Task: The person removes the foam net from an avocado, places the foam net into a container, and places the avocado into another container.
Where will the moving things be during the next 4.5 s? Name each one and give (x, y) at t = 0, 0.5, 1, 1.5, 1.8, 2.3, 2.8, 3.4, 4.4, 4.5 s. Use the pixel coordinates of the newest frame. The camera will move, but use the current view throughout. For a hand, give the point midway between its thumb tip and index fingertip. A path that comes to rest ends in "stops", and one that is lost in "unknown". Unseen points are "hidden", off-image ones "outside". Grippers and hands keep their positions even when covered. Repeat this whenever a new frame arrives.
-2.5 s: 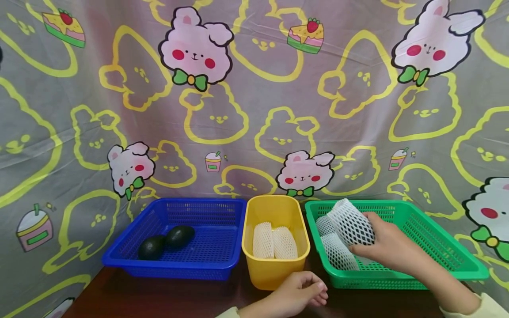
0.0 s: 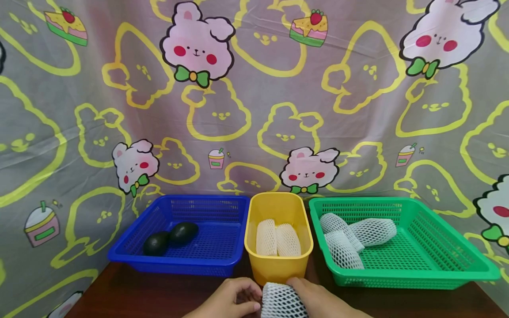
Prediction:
dark green avocado: (286, 304) (285, 304) (286, 305) (287, 304) (288, 303) (290, 303) (289, 304) (286, 305) (275, 301) (273, 301)
white foam net: (282, 301) (281, 303) (282, 303) (283, 303) (285, 301) (291, 302) (291, 301) (293, 303) (288, 301) (289, 301)
left hand: (260, 305) (262, 306) (264, 298) (267, 299) (268, 303) (270, 305) (278, 305) (286, 311) (273, 307) (272, 305)
right hand: (285, 308) (284, 309) (282, 309) (282, 309) (288, 305) (301, 312) (299, 313) (301, 314) (303, 309) (305, 307)

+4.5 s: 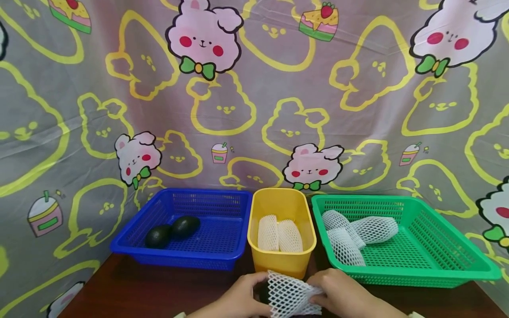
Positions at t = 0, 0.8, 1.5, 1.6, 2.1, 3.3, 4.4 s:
dark green avocado: (275, 296) (269, 295) (264, 294) (264, 295) (257, 291) (251, 290) (250, 289)
white foam net: (291, 296) (291, 297) (296, 298) (298, 298) (311, 290) (288, 213) (285, 215)
left hand: (275, 300) (270, 297) (263, 295) (263, 295) (254, 290) (248, 290) (249, 290)
right hand: (307, 302) (300, 302) (310, 302) (311, 301) (325, 295) (303, 216) (291, 218)

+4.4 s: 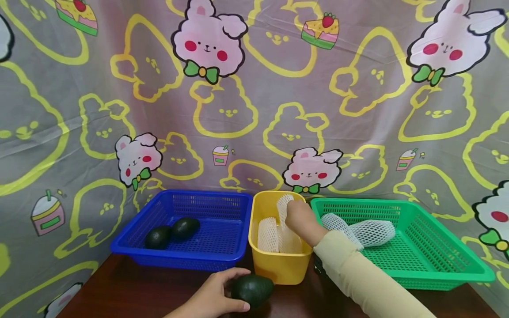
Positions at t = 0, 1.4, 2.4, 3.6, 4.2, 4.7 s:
dark green avocado: (251, 290) (250, 288) (224, 265) (185, 226) (183, 231) (184, 240)
white foam net: (286, 216) (287, 220) (294, 223) stops
left hand: (250, 291) (248, 288) (221, 265) (184, 227) (183, 236) (182, 242)
right hand: (291, 220) (285, 221) (265, 233) (234, 271) (232, 261) (232, 259)

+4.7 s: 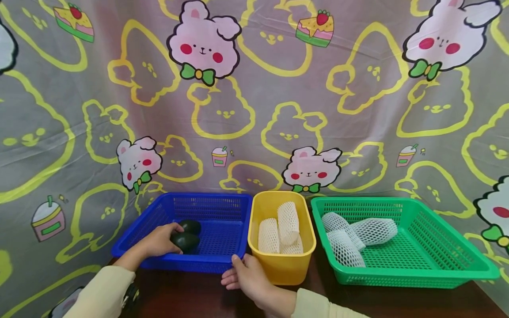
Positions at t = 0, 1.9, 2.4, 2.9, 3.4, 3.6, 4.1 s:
left hand: (182, 244) (176, 245) (177, 242) (182, 240) (196, 240) (204, 242) (218, 250)
right hand: (231, 261) (231, 262) (231, 262) (233, 265) (235, 268) (238, 268) (252, 257)

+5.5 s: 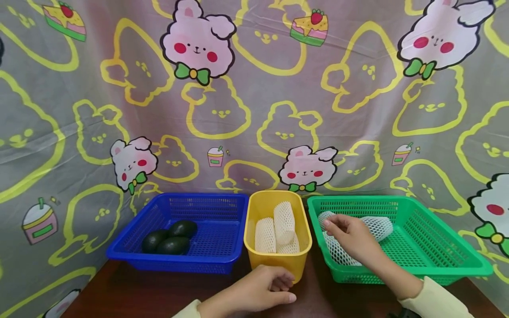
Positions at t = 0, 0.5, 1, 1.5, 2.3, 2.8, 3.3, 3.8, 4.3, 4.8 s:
dark green avocado: (340, 254) (340, 254) (340, 254) (340, 252) (339, 248) (339, 248) (339, 247) (348, 238) (350, 227) (345, 224)
white foam net: (339, 250) (339, 250) (339, 250) (338, 246) (337, 243) (337, 242) (337, 242) (345, 233) (348, 221) (342, 219)
left hand: (295, 292) (323, 283) (333, 274) (333, 269) (333, 268) (333, 269) (334, 270) (334, 270) (333, 274) (327, 286)
right hand: (323, 225) (338, 227) (345, 238) (344, 250) (342, 258) unknown

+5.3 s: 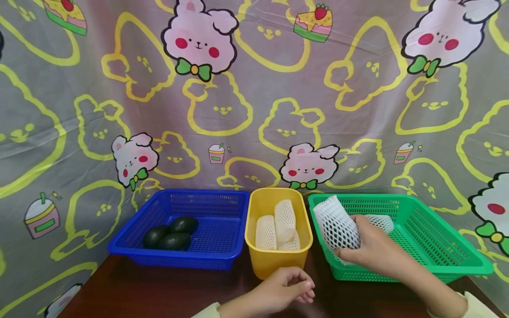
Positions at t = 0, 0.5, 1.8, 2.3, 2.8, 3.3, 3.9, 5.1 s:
dark green avocado: (340, 231) (326, 246) (289, 296) (281, 300) (279, 298) (279, 299) (281, 298) (284, 299)
white foam net: (336, 226) (321, 242) (283, 294) (275, 297) (274, 296) (275, 297) (276, 297) (282, 298)
left hand: (312, 288) (289, 293) (249, 291) (248, 293) (248, 293) (254, 289) (262, 294) (273, 301)
right hand: (341, 237) (326, 252) (287, 300) (280, 307) (280, 302) (280, 302) (280, 302) (288, 308)

